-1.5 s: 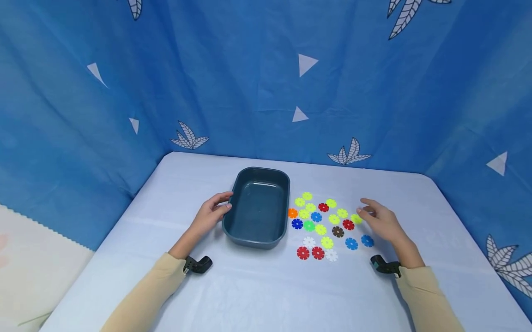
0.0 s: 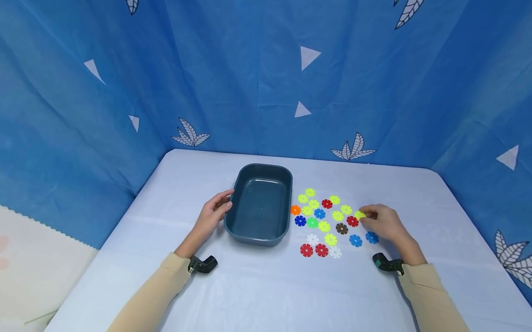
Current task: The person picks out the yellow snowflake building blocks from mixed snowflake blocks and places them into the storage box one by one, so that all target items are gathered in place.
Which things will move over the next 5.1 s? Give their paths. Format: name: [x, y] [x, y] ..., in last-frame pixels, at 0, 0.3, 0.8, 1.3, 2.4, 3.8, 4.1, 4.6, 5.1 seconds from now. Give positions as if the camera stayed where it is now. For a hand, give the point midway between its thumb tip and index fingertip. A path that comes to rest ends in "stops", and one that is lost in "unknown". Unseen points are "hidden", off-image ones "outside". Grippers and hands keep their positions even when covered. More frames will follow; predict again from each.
yellow snowflake block: [360, 215] [360, 215] [360, 217] [360, 216] [363, 212] [331, 204] [317, 201] [295, 193] [269, 189]
right hand: [363, 217] [362, 219] [362, 220] [361, 220] [367, 211] [335, 203] [321, 199] [297, 191] [272, 187]

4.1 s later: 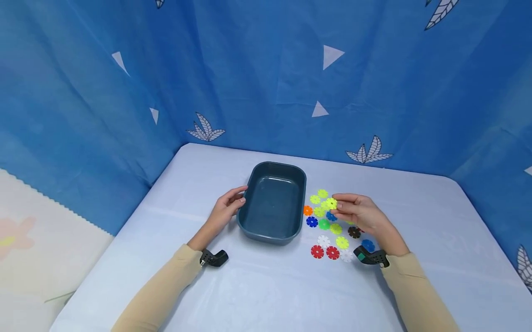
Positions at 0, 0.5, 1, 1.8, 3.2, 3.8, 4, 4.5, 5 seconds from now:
yellow snowflake block: [331, 204] [308, 194] [283, 189] [259, 208] [257, 214] stops
right hand: [334, 202] [310, 192] [285, 187] [259, 206] [261, 203] [311, 187] [333, 192] [364, 208] [363, 215]

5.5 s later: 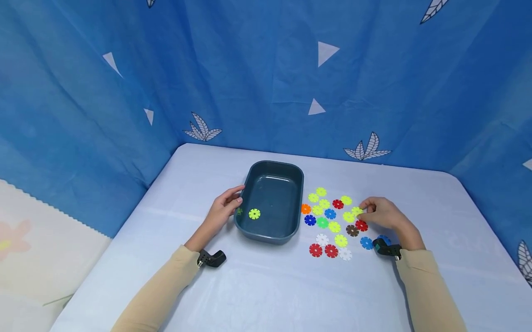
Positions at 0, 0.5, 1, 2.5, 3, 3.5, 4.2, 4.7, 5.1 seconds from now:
yellow snowflake block: [357, 211] [356, 211] [357, 203] [346, 199] [338, 198] [321, 189] [299, 187] [281, 188] [268, 193]
right hand: [361, 216] [359, 215] [359, 204] [349, 197] [341, 195] [325, 186] [304, 185] [284, 187] [272, 193]

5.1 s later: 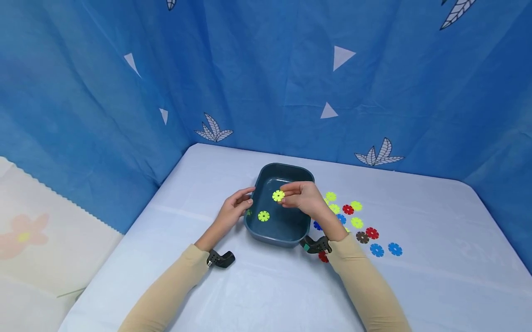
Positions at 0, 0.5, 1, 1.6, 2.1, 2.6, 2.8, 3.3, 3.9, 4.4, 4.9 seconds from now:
yellow snowflake block: [278, 196] [276, 213] stops
right hand: [282, 195] [276, 212] [275, 214] [274, 210] [273, 208] [315, 186] [339, 190] [365, 207] [362, 216] [359, 220] [358, 226]

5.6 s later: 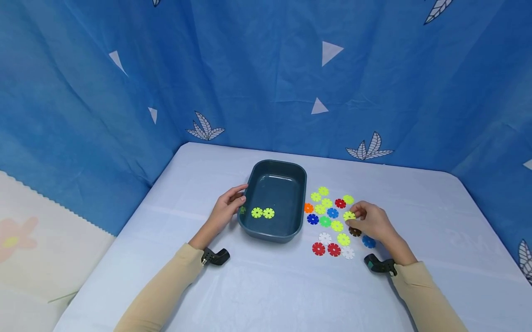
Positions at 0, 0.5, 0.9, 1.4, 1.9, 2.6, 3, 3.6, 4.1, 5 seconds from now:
yellow snowflake block: [349, 216] [347, 214] [348, 213] [349, 212] [349, 210] [349, 207] [348, 205] [343, 201] [333, 198] [299, 194]
right hand: [350, 220] [349, 215] [349, 214] [351, 212] [352, 210] [352, 208] [350, 207] [345, 203] [336, 200] [303, 194]

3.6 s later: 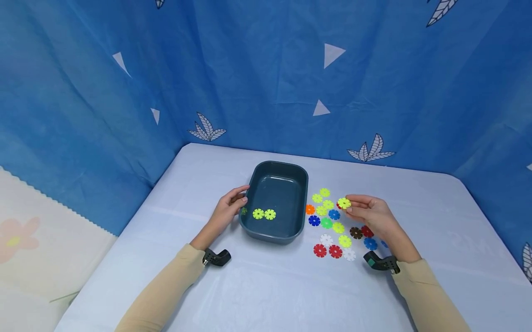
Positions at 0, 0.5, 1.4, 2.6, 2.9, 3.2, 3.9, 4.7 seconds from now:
yellow snowflake block: [344, 203] [335, 200] [301, 195] [262, 212] [262, 219] [263, 222] [258, 224] [259, 225]
right hand: [347, 204] [338, 201] [304, 196] [262, 213] [261, 220] [263, 222] [259, 220] [269, 202]

